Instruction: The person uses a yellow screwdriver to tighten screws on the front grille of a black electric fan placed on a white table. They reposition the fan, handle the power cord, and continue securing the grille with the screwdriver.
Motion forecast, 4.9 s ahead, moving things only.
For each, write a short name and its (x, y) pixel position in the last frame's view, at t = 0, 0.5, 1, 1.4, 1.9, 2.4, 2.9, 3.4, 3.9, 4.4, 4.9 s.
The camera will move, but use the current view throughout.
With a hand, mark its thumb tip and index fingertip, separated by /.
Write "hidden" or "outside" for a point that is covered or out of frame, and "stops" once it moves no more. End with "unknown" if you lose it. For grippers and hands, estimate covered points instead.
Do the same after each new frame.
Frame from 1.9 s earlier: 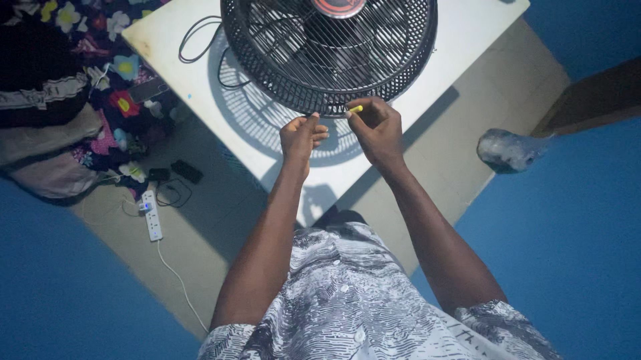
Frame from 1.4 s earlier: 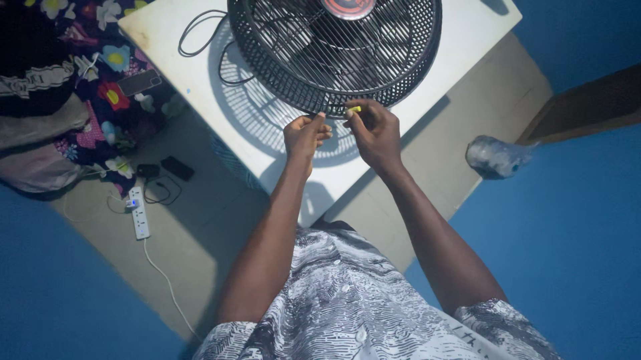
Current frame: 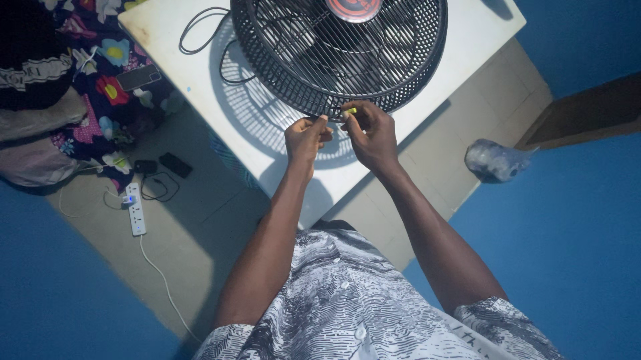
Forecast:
small yellow screwdriver: (348, 112) (357, 109) (356, 108) (349, 111) (346, 111) (346, 112) (345, 112) (344, 112) (341, 113) (335, 114) hidden
right hand: (346, 116)/(344, 109) (358, 112)/(354, 105) (357, 109)/(353, 104) (348, 115)/(345, 107) (346, 116)/(343, 109) (346, 116)/(342, 108) (345, 117)/(342, 108) (344, 117)/(341, 109) (343, 119)/(339, 108) (344, 117)/(336, 112) (340, 115)/(343, 116)

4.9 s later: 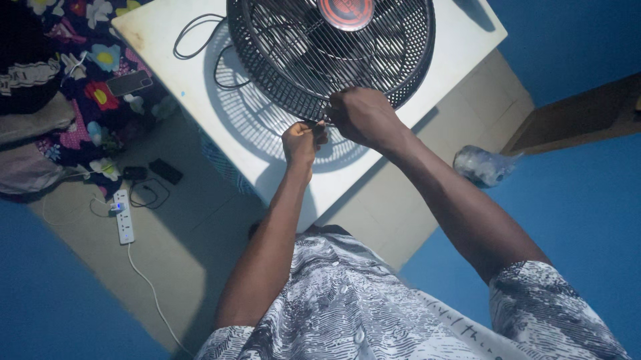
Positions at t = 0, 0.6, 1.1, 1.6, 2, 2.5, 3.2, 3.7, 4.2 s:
left hand: (322, 122)/(320, 129) (321, 124)/(320, 128) (324, 125)/(320, 129) (328, 123)/(327, 113) (328, 116)/(326, 113) (317, 118)/(317, 128) stops
right hand: (338, 113)/(341, 115) (339, 112)/(338, 111) (324, 112)/(339, 117) (325, 114)/(336, 117) (338, 117)/(333, 110) (340, 116)/(335, 111) (329, 112)/(337, 110) (340, 113)/(339, 112) (334, 106)/(341, 107)

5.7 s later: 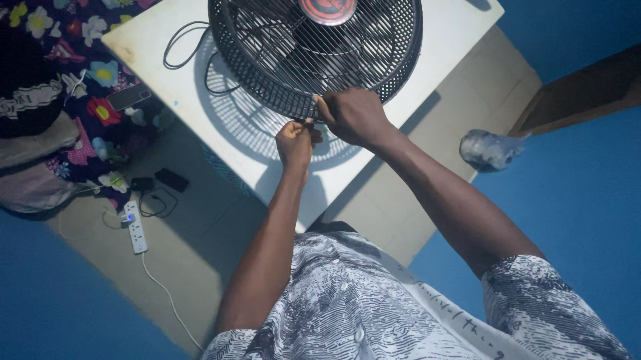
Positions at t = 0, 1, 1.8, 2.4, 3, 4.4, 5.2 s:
right hand: (318, 102)/(331, 114) (325, 108)/(333, 107) (318, 108)/(331, 113) (317, 105)/(332, 116) (336, 112)/(328, 106) (316, 105)/(332, 121) (325, 112)/(331, 116)

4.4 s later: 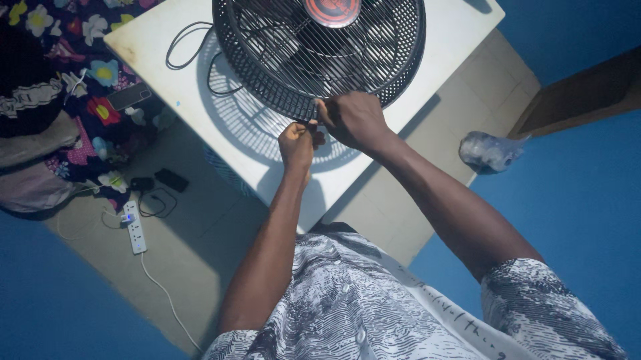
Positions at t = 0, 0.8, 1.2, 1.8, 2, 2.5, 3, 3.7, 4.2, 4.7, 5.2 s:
right hand: (317, 104)/(333, 120) (326, 111)/(333, 115) (319, 116)/(332, 109) (329, 112)/(327, 109) (322, 112)/(327, 107) (322, 116)/(332, 111) (319, 108)/(333, 119) (328, 117)/(330, 116) (318, 109)/(329, 119) (318, 115)/(324, 117) (356, 89)/(361, 112)

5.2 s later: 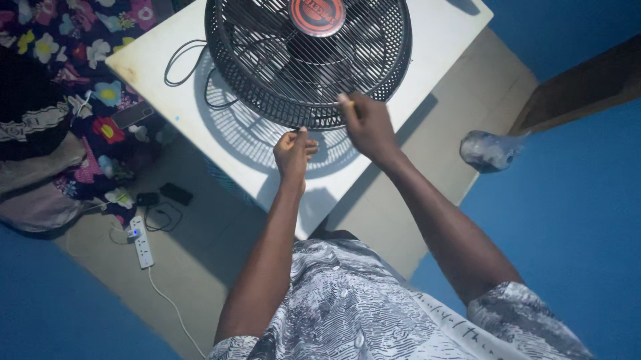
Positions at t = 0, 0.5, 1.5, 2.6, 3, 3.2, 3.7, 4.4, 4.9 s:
small yellow screwdriver: hidden (363, 126) (376, 127) (398, 118) (396, 127) (391, 133) (385, 137) (387, 136) (390, 133)
left hand: (304, 129)/(306, 138) (295, 130)/(306, 136) (365, 120)/(365, 122) (375, 118)/(374, 119) (385, 129)/(384, 127) (381, 134)/(379, 132) (374, 147)/(370, 141) stops
right hand: (342, 97)/(349, 119) (371, 127)/(365, 130) (391, 126)/(385, 131) (405, 122)/(407, 123) (405, 131)/(407, 131) (401, 135)/(404, 135) (395, 139)/(400, 138) (398, 140)/(402, 138) (402, 134)/(406, 132)

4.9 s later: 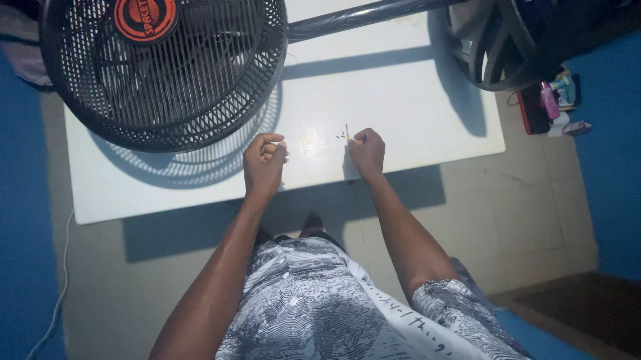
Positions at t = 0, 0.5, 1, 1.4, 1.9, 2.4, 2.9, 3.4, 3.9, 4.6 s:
left hand: (282, 146)/(282, 139) (275, 145)/(275, 137) (266, 129)/(268, 119) (260, 117)/(261, 112) (273, 100)/(282, 89) (294, 81)/(297, 71) (306, 81)/(309, 72) (308, 82)/(310, 73) (278, 53)/(268, 33) (281, 61)/(238, 1)
right hand: (351, 141)/(357, 139) (338, 123)/(346, 120) (329, 94)/(334, 93) (317, 91)/(322, 91) (310, 56)/(315, 58) (342, 19)/(357, 19) outside/(348, 1) outside (291, 30)/(287, 43) (282, 41)/(282, 50)

